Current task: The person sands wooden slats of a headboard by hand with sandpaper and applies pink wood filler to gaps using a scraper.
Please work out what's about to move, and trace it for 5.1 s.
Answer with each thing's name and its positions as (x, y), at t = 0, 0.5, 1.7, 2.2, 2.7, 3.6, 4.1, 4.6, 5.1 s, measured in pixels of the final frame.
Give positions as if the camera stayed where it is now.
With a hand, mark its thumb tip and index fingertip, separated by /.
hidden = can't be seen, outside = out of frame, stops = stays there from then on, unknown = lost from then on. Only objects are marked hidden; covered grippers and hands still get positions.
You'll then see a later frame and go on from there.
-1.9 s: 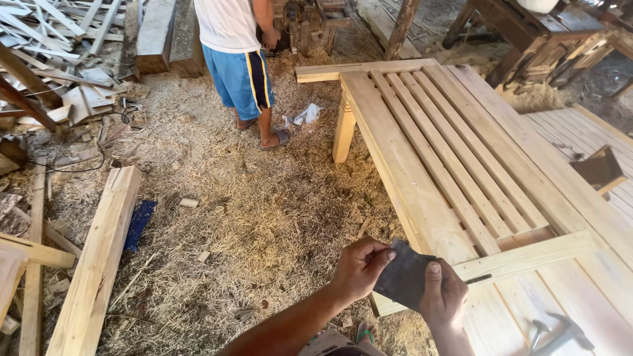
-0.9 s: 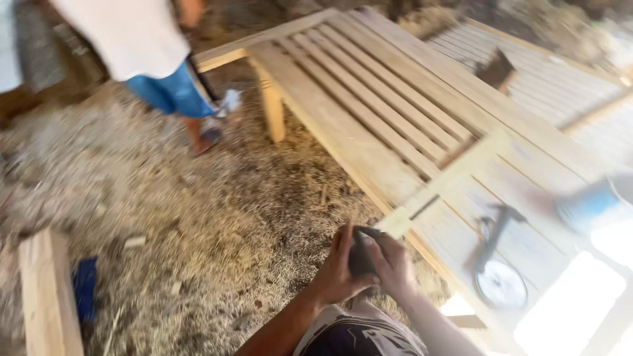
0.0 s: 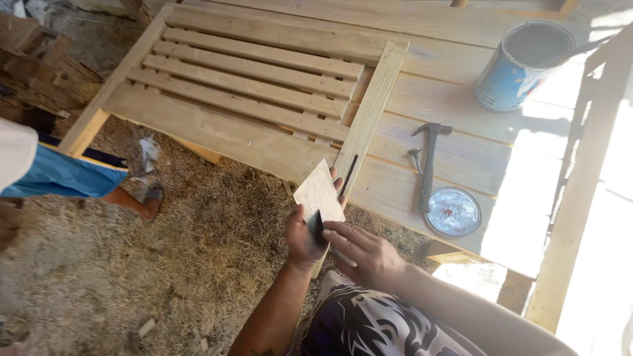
square metal scraper: (318, 200) (332, 186) (313, 169) (333, 187) (326, 196) (289, 169) (331, 158) (324, 192) (356, 202)
square metal scraper: (334, 247) (342, 182) (315, 165) (347, 144) (375, 151) (373, 171) (364, 217) (420, 144) (388, 206)
left hand: (298, 206)/(324, 173) (332, 197)/(349, 189) (307, 177)/(306, 143) (313, 179)/(332, 168) (319, 178)/(310, 170) (286, 172)/(279, 162) (324, 166)/(322, 130) (304, 182)/(313, 183) (333, 187)/(339, 187)
right hand: (336, 255)/(331, 230) (354, 192)/(348, 167) (329, 191)/(314, 165) (352, 169)/(337, 123) (391, 141)/(358, 129) (384, 175)/(367, 164) (366, 225)/(345, 199) (429, 143)/(417, 131) (373, 183)/(370, 178)

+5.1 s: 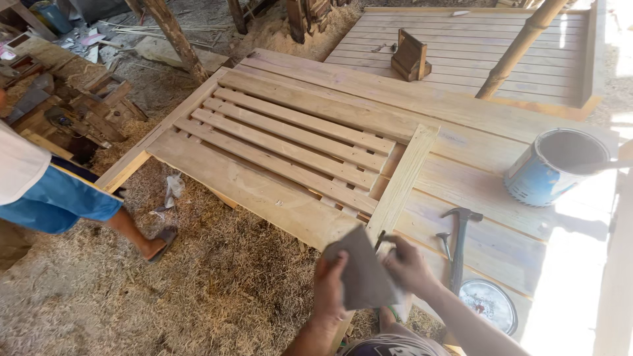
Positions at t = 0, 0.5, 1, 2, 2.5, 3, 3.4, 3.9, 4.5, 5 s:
square metal scraper: (362, 269) (350, 276) (391, 246) (499, 151) (530, 143) (527, 139) (550, 140) (489, 149) (488, 155) (537, 153)
square metal scraper: (394, 277) (509, 252) (583, 184) outside outside outside outside outside outside outside
flat wooden stir stick: (603, 166) (603, 166) (614, 132) outside outside outside outside outside outside outside
left hand: (341, 251)/(346, 249) (333, 261)/(339, 257) (382, 239)/(381, 229) (490, 141)/(491, 142) (517, 127)/(529, 137) (511, 128)/(526, 134) (532, 132)/(550, 136) (475, 138)/(483, 141) (474, 142)/(483, 147) (521, 138)/(531, 145)
right hand: (382, 252)/(379, 244) (524, 224)/(515, 218) (596, 153)/(590, 149) outside outside outside outside outside outside outside

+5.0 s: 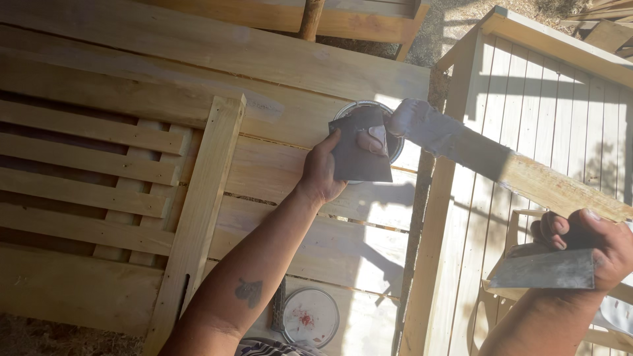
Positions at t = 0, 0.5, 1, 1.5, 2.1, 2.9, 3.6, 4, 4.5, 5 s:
square metal scraper: (360, 146) (361, 136) (391, 144) (266, 220) outside outside outside outside outside outside
square metal scraper: (544, 270) (525, 267) (566, 286) (464, 202) outside (371, 302) (379, 317) outside outside outside
flat wooden stir stick: (509, 166) (464, 192) (522, 203) (419, 269) (447, 318) outside stops
left hand: (336, 130)/(355, 128) (336, 125)/(358, 121) (363, 131)/(388, 126) (228, 214)/(253, 198) outside outside outside outside outside outside
right hand: (592, 219)/(574, 234) (538, 243)/(539, 220) (603, 253)/(609, 246) (492, 143)/(475, 144) (389, 346)/(379, 332) (378, 305)/(372, 296) (375, 321)/(379, 315) outside outside outside

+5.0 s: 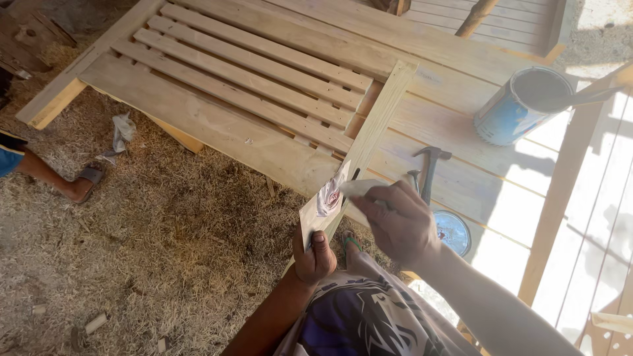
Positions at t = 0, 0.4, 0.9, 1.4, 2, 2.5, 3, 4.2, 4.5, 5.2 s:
square metal scraper: (324, 204) (321, 201) (313, 203) (318, 198) (315, 201) (316, 196) (307, 197) (296, 198) (300, 197) (298, 193)
square metal scraper: (363, 189) (352, 205) (342, 202) (342, 188) (340, 193) (353, 177) (346, 188) (333, 182) (334, 186) (330, 175)
left hand: (320, 234)/(319, 212) (317, 229)/(318, 207) (314, 231)/(310, 208) (319, 226)/(314, 203) (312, 227)/(303, 197) (314, 223)/(312, 196) (308, 226)/(297, 197) (298, 225)/(289, 197) (299, 225)/(293, 197) (299, 218)/(291, 187)
right hand: (359, 213)/(351, 203) (346, 221)/(342, 213) (351, 224)/(338, 214) (339, 214)/(333, 209) (337, 216)/(333, 212) (362, 201)/(338, 191) (348, 196)/(324, 188) (334, 190)/(311, 185) (341, 199)/(317, 194) (337, 199)/(314, 187)

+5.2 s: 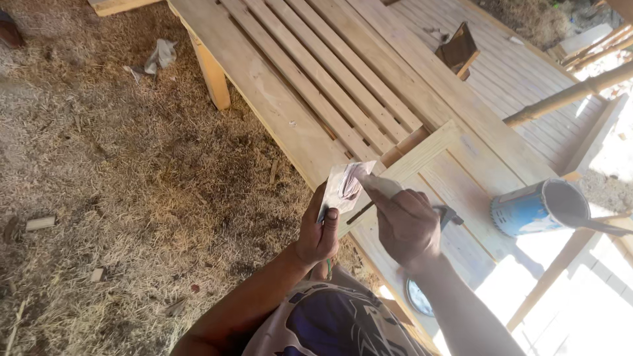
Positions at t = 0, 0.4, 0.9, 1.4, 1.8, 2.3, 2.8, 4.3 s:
square metal scraper: (343, 189) (342, 188) (334, 185) (327, 180) (321, 182) (314, 174) (356, 198) (348, 161)
square metal scraper: (381, 187) (367, 196) (382, 183) (363, 196) (370, 182) (361, 177) (401, 189) (354, 189)
left hand: (335, 211)/(338, 181) (332, 208)/(332, 180) (322, 207)/(326, 181) (313, 202)/(317, 184) (306, 203)/(309, 191) (282, 184)/(291, 172) (327, 181)/(340, 170) (321, 188)/(348, 164)
right hand: (375, 210)/(362, 190) (367, 215)/(354, 200) (375, 200)/(361, 187) (354, 204)/(349, 198) (360, 193)/(351, 183) (372, 198)/(370, 185) (411, 167)/(381, 126) (342, 197)/(353, 201)

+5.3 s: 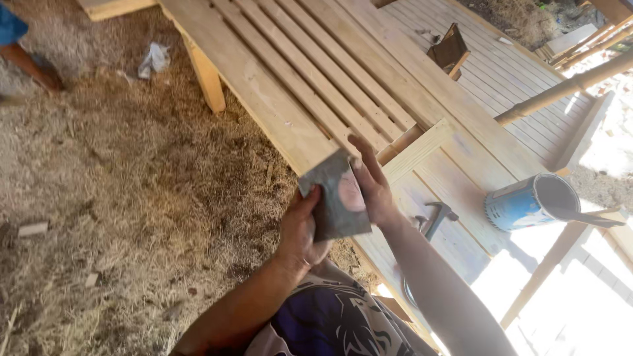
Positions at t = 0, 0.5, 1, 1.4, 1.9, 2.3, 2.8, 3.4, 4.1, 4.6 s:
square metal scraper: (334, 196) (362, 186) (300, 210) (257, 226) (340, 196) (336, 178) (284, 214) (278, 226) (276, 229) (272, 235)
square metal scraper: (358, 173) (391, 165) (355, 248) (415, 201) (393, 191) (376, 203) (356, 213) (359, 214) (365, 212) (374, 192)
left hand: (315, 187)/(324, 171) (340, 171)/(346, 157) (279, 203)/(288, 193) (226, 227)/(245, 215) (324, 201)/(325, 199) (323, 182)/(328, 185) (268, 222)/(274, 217) (263, 231)/(269, 228) (260, 237)/(266, 234) (256, 239)/(261, 239)
right hand: (349, 179)/(353, 142) (385, 154)/(366, 143) (366, 227)/(354, 227) (415, 204)/(411, 202) (391, 198)/(387, 191) (374, 210)/(365, 209) (358, 213)/(354, 213) (358, 216)/(354, 217) (362, 217)/(358, 216) (372, 202)/(366, 199)

